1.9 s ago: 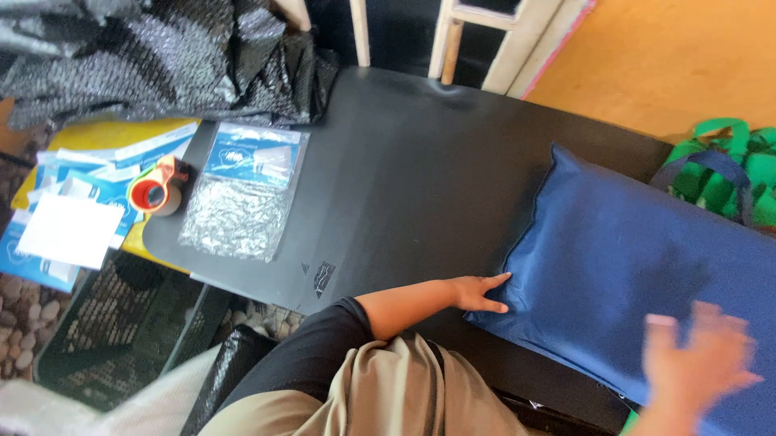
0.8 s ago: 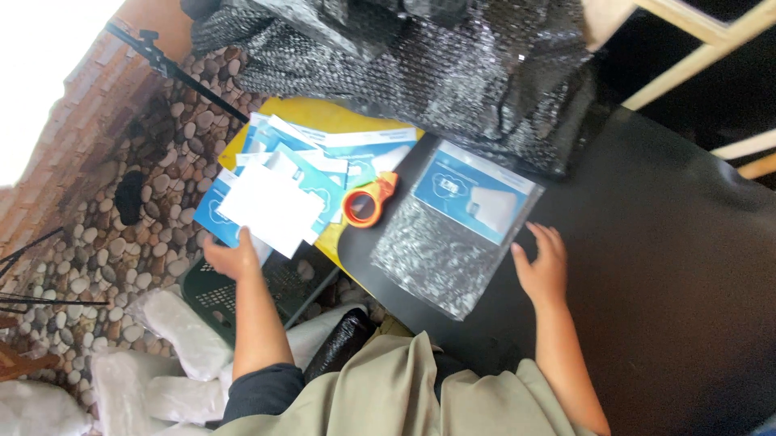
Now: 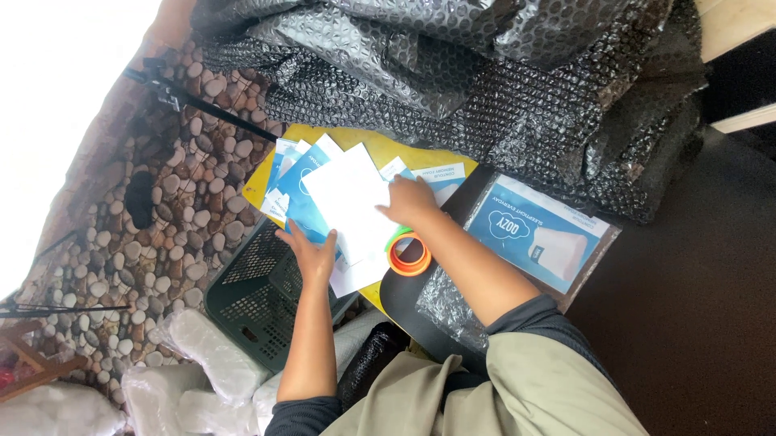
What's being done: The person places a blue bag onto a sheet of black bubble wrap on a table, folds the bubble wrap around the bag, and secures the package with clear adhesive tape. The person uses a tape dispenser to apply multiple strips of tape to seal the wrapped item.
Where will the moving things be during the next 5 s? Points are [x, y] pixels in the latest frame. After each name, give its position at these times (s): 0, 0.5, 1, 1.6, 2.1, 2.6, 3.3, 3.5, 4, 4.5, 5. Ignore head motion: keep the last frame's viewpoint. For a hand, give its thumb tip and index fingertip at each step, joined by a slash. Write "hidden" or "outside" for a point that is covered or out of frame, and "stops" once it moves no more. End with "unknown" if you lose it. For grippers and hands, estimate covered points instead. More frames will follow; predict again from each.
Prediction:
black bubble wrap sheet: hidden hidden hidden [386, 144] [405, 201] [460, 267] [676, 379] [691, 434] outside [672, 338] [658, 386]
pile of black bubble wrap: [473, 85] [485, 76] [461, 58] [460, 60] [471, 54] [490, 37] stops
stack of blue and white leaflets: [339, 206] [330, 203] [323, 201] stops
left hand: [336, 232]/[290, 222] [377, 161]/[368, 148] [400, 93]/[429, 82] [415, 146]/[416, 151] [462, 218]/[454, 226] [390, 245]/[393, 246] [472, 317]/[477, 308] [599, 370]/[597, 333] outside [465, 272]/[454, 243] [477, 314]/[404, 312]
right hand: [376, 207]/[391, 187] [452, 102]/[434, 100] [457, 110]/[435, 104] [456, 97]/[432, 91] [471, 83]/[445, 80] [458, 136]/[450, 129] [663, 429]/[649, 415] outside outside outside outside

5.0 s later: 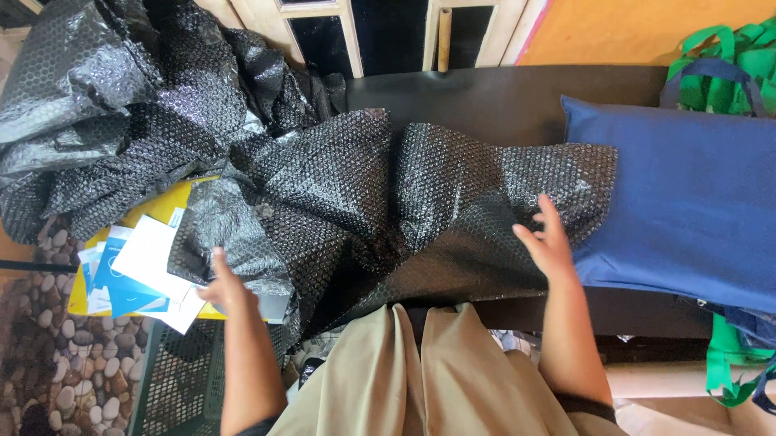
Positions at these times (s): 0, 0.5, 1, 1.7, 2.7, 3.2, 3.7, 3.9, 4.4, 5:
blue fabric bag: [685, 203] [685, 203] [685, 203] [705, 207] [702, 202] [687, 207] [651, 192] [513, 193] [393, 225] [404, 224]
black bubble wrap sheet: [388, 212] [346, 209] [319, 182] [372, 203] [407, 211] [402, 211] [402, 211] [402, 211] [402, 211] [583, 185]
left hand: [224, 242]/[203, 288] [225, 234]/[208, 210] [73, 275]/[54, 259] [299, 237]/[290, 225] [523, 214]/[523, 210] [598, 220]/[558, 197] [522, 246]/[502, 229] [394, 281]/[379, 265] [317, 276]/[282, 268] [321, 272]/[290, 266]
right hand: [515, 228]/[543, 196] [482, 252]/[491, 238] [551, 250]/[537, 232] [591, 260]/[606, 230] [595, 254]/[592, 238] outside outside [700, 247]/[700, 252] [533, 240]/[538, 240] [622, 234]/[614, 247]

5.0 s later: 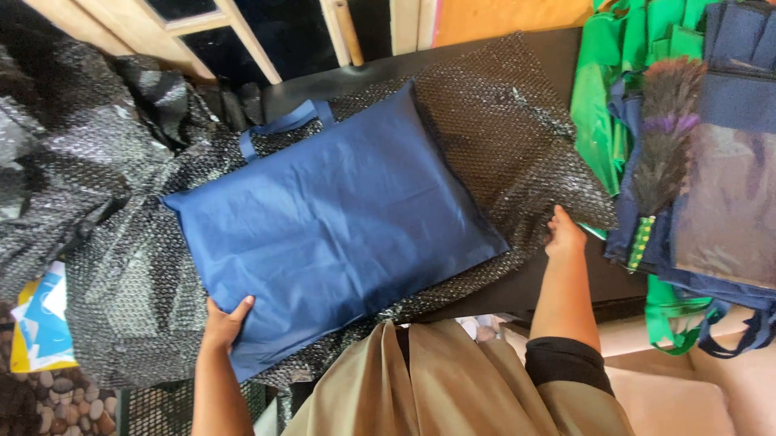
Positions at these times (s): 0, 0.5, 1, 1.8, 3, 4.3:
blue fabric bag: [333, 230] [421, 185] [493, 167] [459, 182] [470, 184] [470, 184]
black bubble wrap sheet: [503, 163] [607, 146] [250, 245] [250, 245] [250, 245] [271, 199]
left hand: [252, 294]/[222, 291] [351, 243]/[314, 235] [414, 216]/[370, 206] [349, 248]/[314, 231] [283, 316]/[236, 293] [218, 372]/[211, 375]
right hand: [556, 203]/[552, 217] [731, 199]/[747, 206] [775, 227]/outside [619, 195]/[613, 206] [333, 296]/[308, 272] [293, 63]/[288, 60]

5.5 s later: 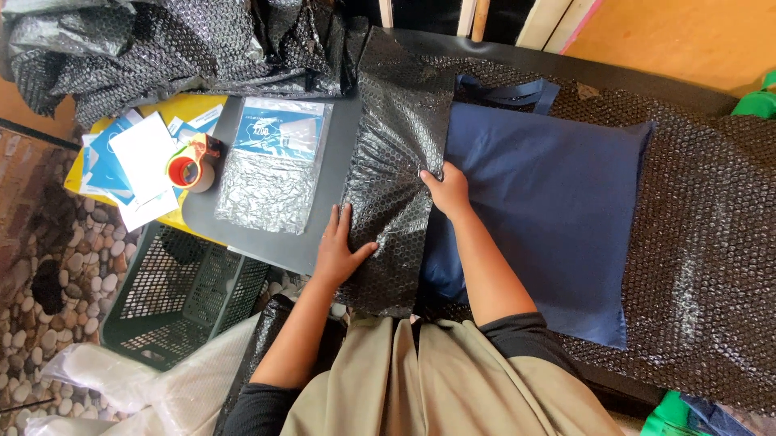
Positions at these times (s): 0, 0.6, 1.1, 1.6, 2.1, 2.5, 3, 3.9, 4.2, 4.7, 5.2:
black bubble wrap sheet: [394, 188] [402, 181] [401, 168] [649, 262] [706, 264] [721, 269] [734, 269] [723, 263] [531, 218] [488, 193] [463, 200]
left hand: [377, 246]/[348, 203] [393, 259]/[389, 226] [389, 262]/[405, 213] [403, 295]/[423, 225] [438, 295]/[458, 244] [439, 288]/[460, 241] [439, 279]/[459, 235] [443, 278]/[446, 219] [384, 205]/[410, 191] [406, 203]/[403, 190] [387, 207]/[390, 210]
right hand: [419, 172]/[430, 173] [432, 181]/[436, 169] [417, 281]/[427, 230] [451, 290]/[436, 249] [629, 292]/[637, 275] [600, 270]/[611, 270] [644, 270]/[652, 270] [769, 338]/outside [466, 306]/[454, 296] [440, 315]/[449, 313] [451, 238]/[443, 228]

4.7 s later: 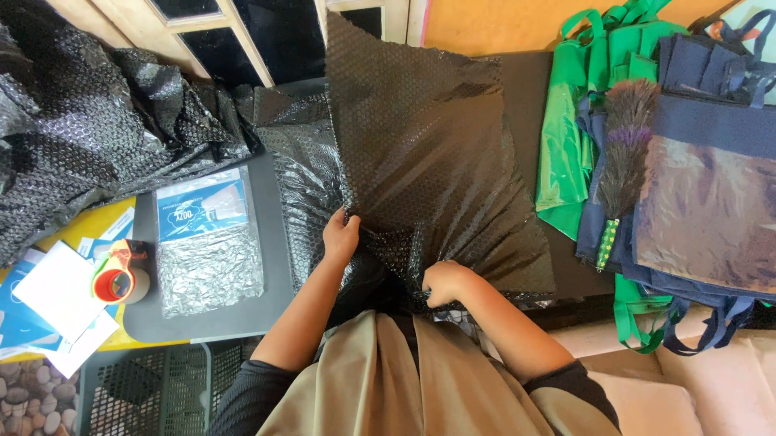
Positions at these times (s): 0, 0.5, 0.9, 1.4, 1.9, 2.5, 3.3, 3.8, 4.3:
black bubble wrap sheet: [418, 182] [400, 193] [400, 191] [391, 193] [393, 196] [384, 197] [394, 187] [398, 186] [395, 194]
left hand: [354, 218]/[348, 210] [340, 227]/[344, 229] [343, 219]/[338, 224] [340, 262]/[324, 223] [340, 276]/[344, 242] [326, 225]/[306, 214] [322, 222]/[308, 220] [323, 226]/[315, 208] [302, 231]/[288, 214]
right hand: [427, 300]/[433, 296] [405, 218]/[395, 219] [325, 273]/[353, 247] [353, 242]/[362, 235] [320, 252]/[326, 245] [308, 272]/[323, 243] [346, 312]/[342, 313] [337, 275]/[325, 217] [344, 272]/[328, 216]

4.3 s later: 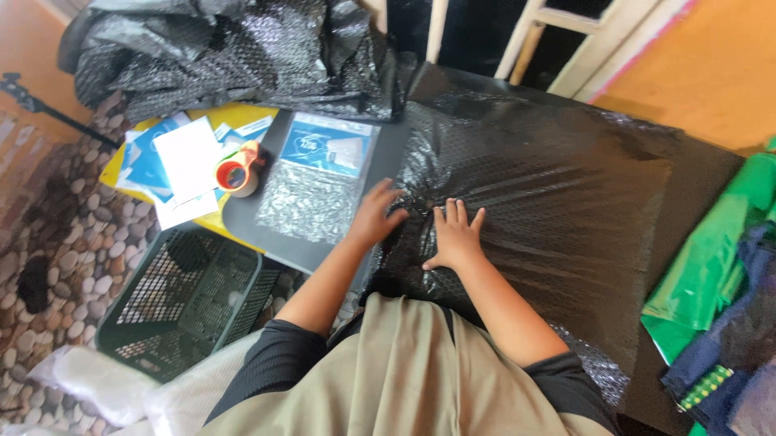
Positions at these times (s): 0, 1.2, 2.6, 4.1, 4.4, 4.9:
black bubble wrap sheet: [515, 224] [517, 215] [531, 218] stops
orange tape dispenser: [239, 171] [231, 173] [443, 269] [429, 273] [432, 281] [433, 288]
left hand: [407, 212]/[403, 190] [247, 193]/[205, 180] [439, 304]/[425, 251] [415, 295]/[395, 284] [415, 301]/[397, 295] [407, 305]/[392, 301]
right hand: [427, 269]/[437, 210] [422, 270]/[428, 216] [470, 251]/[477, 248] [508, 283]/[516, 291] [530, 250]/[537, 256] [484, 260]/[489, 267]

